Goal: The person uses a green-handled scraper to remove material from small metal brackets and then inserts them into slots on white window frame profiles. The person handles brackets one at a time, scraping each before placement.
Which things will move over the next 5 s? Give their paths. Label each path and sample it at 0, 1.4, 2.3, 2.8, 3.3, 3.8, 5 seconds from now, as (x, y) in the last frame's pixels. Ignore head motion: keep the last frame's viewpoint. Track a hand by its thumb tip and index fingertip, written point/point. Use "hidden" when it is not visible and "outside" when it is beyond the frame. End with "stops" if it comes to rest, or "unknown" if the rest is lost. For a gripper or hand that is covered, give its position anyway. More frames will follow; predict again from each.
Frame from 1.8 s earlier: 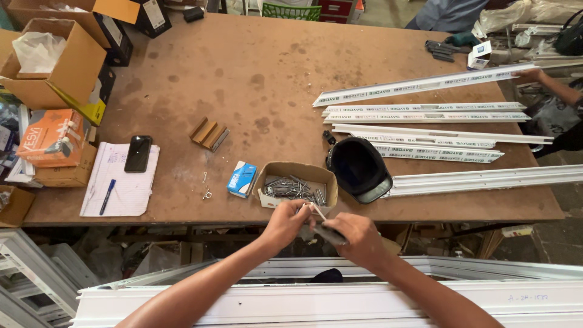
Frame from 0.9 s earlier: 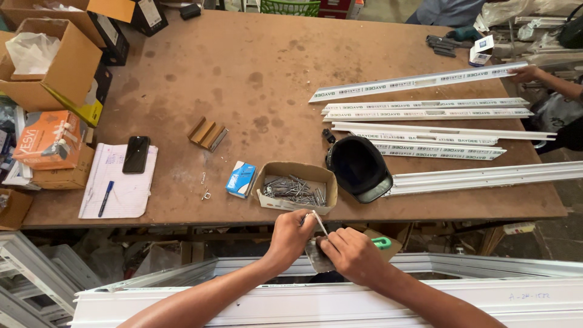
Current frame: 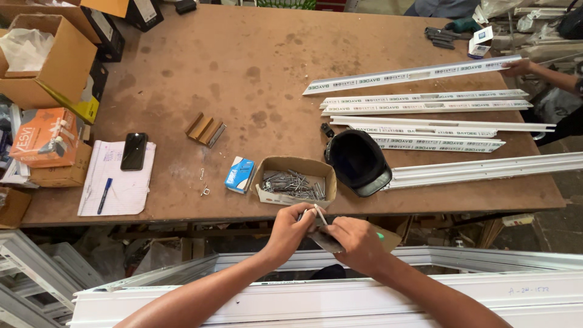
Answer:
green-handled scraper: (339, 241) (323, 240) (329, 234) (330, 235) (332, 231) (334, 229) (326, 241)
left hand: (314, 211)/(324, 216) (307, 213)/(304, 227) (316, 209)/(319, 217) (312, 210)/(318, 216) (314, 209)/(318, 214) (313, 208)/(317, 215) (313, 218)/(312, 222)

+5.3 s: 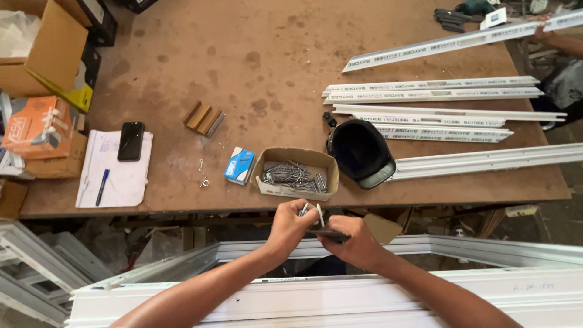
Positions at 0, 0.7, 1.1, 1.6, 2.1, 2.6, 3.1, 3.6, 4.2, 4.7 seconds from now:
green-handled scraper: (332, 233) (338, 231) (330, 236) (337, 228) (336, 228) (331, 234) (334, 221) (333, 208) stops
left hand: (314, 213)/(314, 219) (319, 204)/(321, 209) (314, 207)/(314, 212) (313, 205)/(316, 208) (320, 203)/(318, 209) (319, 201)/(318, 208) (308, 192)/(307, 203) (311, 203)/(312, 209) (329, 215)/(328, 220) (328, 209)/(329, 217)
right hand: (321, 240)/(325, 234) (325, 233)/(325, 227) (326, 240)/(325, 232) (326, 231)/(327, 223) (326, 231)/(326, 224) (326, 238)/(324, 227) (330, 226)/(330, 221) (338, 202)/(335, 198) (345, 197)/(342, 190) (354, 190)/(343, 189)

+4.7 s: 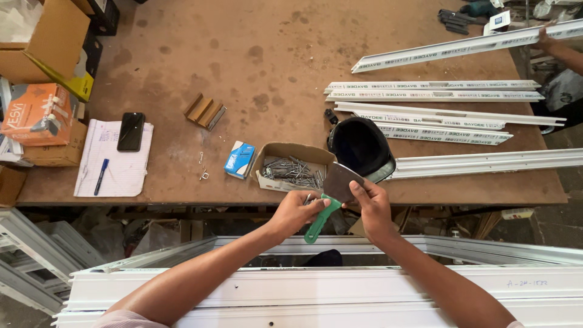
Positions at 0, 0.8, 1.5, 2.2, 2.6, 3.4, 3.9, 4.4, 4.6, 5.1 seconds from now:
green-handled scraper: (331, 202) (337, 209) (339, 223) (343, 220) (333, 213) (335, 208) (344, 192) (348, 193) (350, 201) (357, 201)
bunch of long metal screws: (309, 199) (324, 205) (327, 217) (335, 214) (319, 206) (310, 195) (299, 204) (304, 199) (309, 194) (312, 197)
left hand: (328, 201)/(328, 209) (334, 210)/(326, 214) (336, 225)/(325, 232) (339, 226)/(325, 230) (332, 209)/(326, 217) (326, 195)/(321, 212) (303, 202)/(310, 192) (317, 195)/(317, 191) (318, 192)/(321, 190) (318, 199)/(321, 192)
right hand: (354, 183)/(343, 181) (408, 252)/(456, 220) (422, 228)/(460, 202) (356, 116)/(358, 106) (357, 170)/(363, 155) (328, 201)/(324, 186) (333, 194)/(336, 188) (336, 195)/(334, 186) (339, 202)/(338, 190) (344, 201)/(344, 191)

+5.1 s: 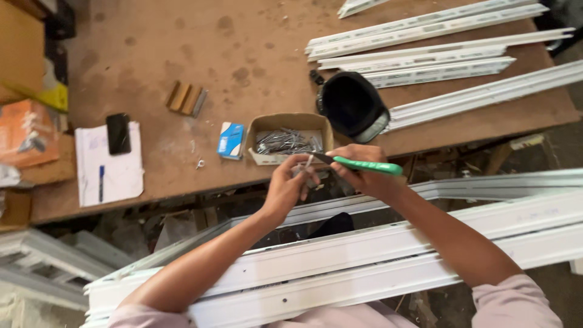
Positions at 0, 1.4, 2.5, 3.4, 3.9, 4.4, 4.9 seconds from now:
green-handled scraper: (348, 163) (371, 147) hidden (334, 173) (341, 161) (348, 164) (357, 170)
bunch of long metal screws: (304, 167) (308, 167) (339, 229) (303, 180) (307, 180) (316, 185) (324, 184)
left hand: (311, 167)/(313, 160) (314, 172)/(311, 173) (349, 235)/(341, 229) (315, 177)/(317, 172) (317, 178)/(321, 173) (327, 180)/(331, 175) (337, 185)/(340, 187)
right hand: (335, 165)/(333, 155) (348, 165)/(351, 155) (446, 167)/(446, 158) (318, 174)/(320, 166) (323, 164)/(327, 155) (326, 166)/(333, 163) (331, 169)/(350, 165)

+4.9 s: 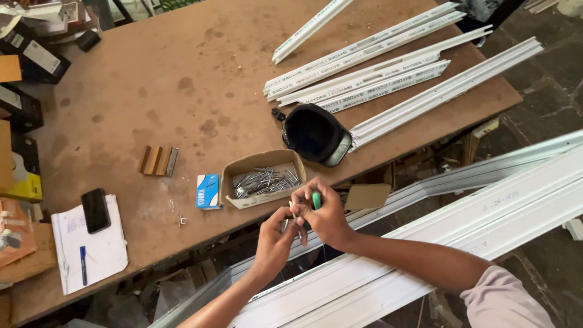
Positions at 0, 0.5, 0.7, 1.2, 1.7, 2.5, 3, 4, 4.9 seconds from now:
green-handled scraper: (315, 201) (312, 196) (310, 199) (311, 201) (311, 210) (311, 207) (311, 205) (308, 211) (298, 207)
bunch of long metal screws: (289, 221) (283, 218) (280, 222) (287, 227) (288, 226) (286, 223) (286, 225) (283, 224) (271, 217)
left hand: (301, 220)/(305, 220) (291, 218)/(293, 211) (288, 220)/(291, 209) (293, 224)/(298, 219) (292, 219)/(298, 221) (291, 218)/(297, 214) (292, 220)/(298, 217) (290, 217)/(295, 213) (281, 212)/(284, 209)
right hand: (291, 206)/(307, 198) (290, 203)/(298, 195) (284, 208)/(296, 196) (290, 208)/(302, 201) (291, 213)/(305, 211) (289, 209)/(296, 202) (289, 210)/(299, 202) (290, 210)/(291, 201) (284, 206)/(285, 198)

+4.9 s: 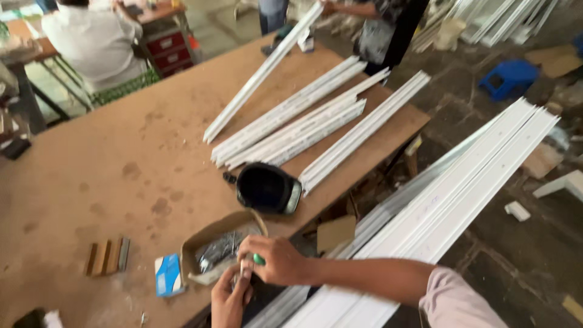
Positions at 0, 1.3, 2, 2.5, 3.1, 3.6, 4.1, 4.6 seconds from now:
bunch of long metal screws: (239, 278) (244, 273) (246, 273) (247, 281) (245, 282) (244, 288) (237, 275) (231, 273)
left hand: (247, 270)/(250, 266) (245, 269)/(254, 270) (248, 271)/(256, 278) (259, 279)/(252, 283) (257, 278)/(252, 277) (256, 282)/(252, 280) (243, 277)/(241, 270) (237, 269)/(241, 264)
right hand: (243, 264)/(242, 255) (241, 263)/(245, 258) (240, 265)/(253, 265) (241, 271)/(249, 265) (241, 268)/(246, 263) (242, 284)/(249, 273) (244, 274)/(248, 264) (247, 275)/(241, 262)

